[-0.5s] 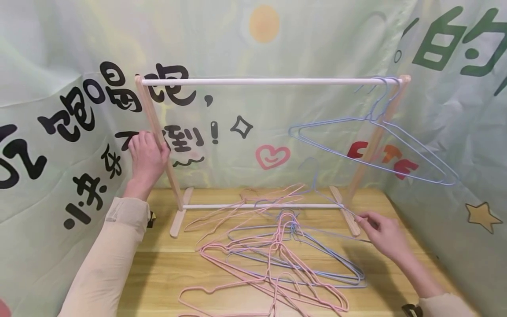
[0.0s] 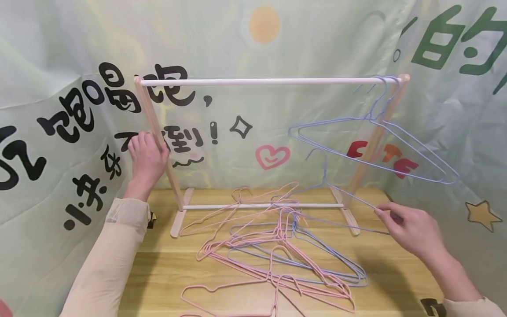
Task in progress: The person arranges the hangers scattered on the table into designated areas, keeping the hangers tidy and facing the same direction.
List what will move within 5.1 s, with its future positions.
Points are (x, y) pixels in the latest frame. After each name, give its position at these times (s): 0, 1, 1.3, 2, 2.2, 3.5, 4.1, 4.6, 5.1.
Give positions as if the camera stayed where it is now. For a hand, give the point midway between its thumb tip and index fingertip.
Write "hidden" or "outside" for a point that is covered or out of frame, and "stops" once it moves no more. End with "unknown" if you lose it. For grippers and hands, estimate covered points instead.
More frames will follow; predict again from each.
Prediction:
blue wire hanger: (326, 203) (349, 224) (368, 216) (379, 182) (379, 169) (356, 140) (353, 140) stops
right hand: (380, 214) (404, 245) (426, 247) (445, 219) (446, 203) (416, 162) (418, 161) (418, 168) (370, 205)

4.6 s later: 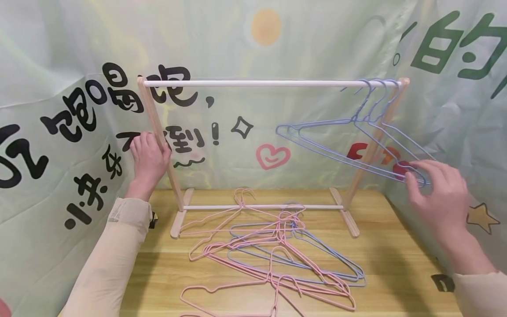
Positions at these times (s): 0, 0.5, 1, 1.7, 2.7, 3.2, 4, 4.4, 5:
blue wire hanger: (295, 249) (295, 249) (295, 249) (295, 248) (298, 249) (302, 250) (307, 246) (316, 226) (334, 220)
right hand: (417, 169) (370, 206) (342, 237) (336, 262) (343, 265) (347, 269) (353, 260) (363, 242) (392, 237)

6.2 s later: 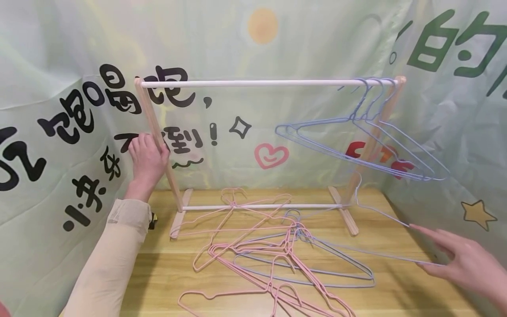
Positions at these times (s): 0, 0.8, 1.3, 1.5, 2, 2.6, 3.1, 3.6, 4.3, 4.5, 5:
blue wire hanger: (357, 228) (353, 241) (356, 239) (359, 229) (354, 212) (341, 218) (350, 165) (341, 139) (337, 146) (335, 146) (333, 144)
right hand: (419, 248) (415, 274) (414, 278) (414, 265) (409, 244) (383, 238) (401, 190) (394, 161) (386, 168) (386, 171) (395, 181)

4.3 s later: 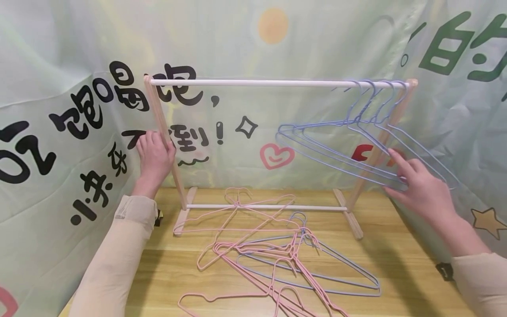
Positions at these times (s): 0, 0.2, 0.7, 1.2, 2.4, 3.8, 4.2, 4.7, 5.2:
blue wire hanger: (306, 262) (306, 262) (306, 262) (306, 262) (305, 261) (328, 233) (338, 234) (340, 242) (338, 245)
right hand: (395, 172) (394, 175) (403, 185) (377, 229) (346, 273) (375, 247) (383, 249) (383, 263) (382, 271)

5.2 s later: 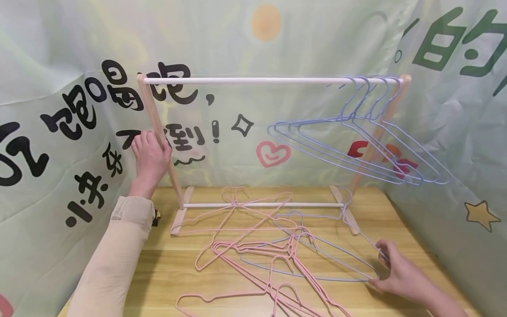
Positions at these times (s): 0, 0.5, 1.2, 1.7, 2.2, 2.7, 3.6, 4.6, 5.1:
blue wire hanger: (334, 241) (337, 233) (344, 223) (348, 208) (342, 215) (344, 214) (349, 175) (334, 139) (328, 141)
right hand: (379, 266) (378, 251) (383, 241) (395, 227) (388, 233) (400, 232) (401, 194) (378, 150) (371, 155)

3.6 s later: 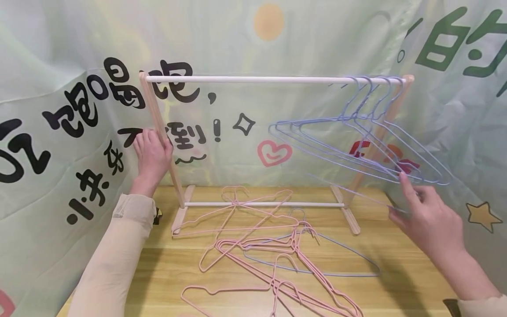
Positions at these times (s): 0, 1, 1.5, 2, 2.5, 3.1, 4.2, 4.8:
blue wire hanger: (350, 175) (335, 139) (329, 141) (325, 142) stops
blue wire hanger: (310, 254) (310, 254) (310, 254) (310, 254) (310, 254) (310, 254) (313, 241) (326, 228)
right hand: (402, 194) (380, 150) (372, 156) (372, 170) (347, 238) (349, 262) (353, 251) (364, 242)

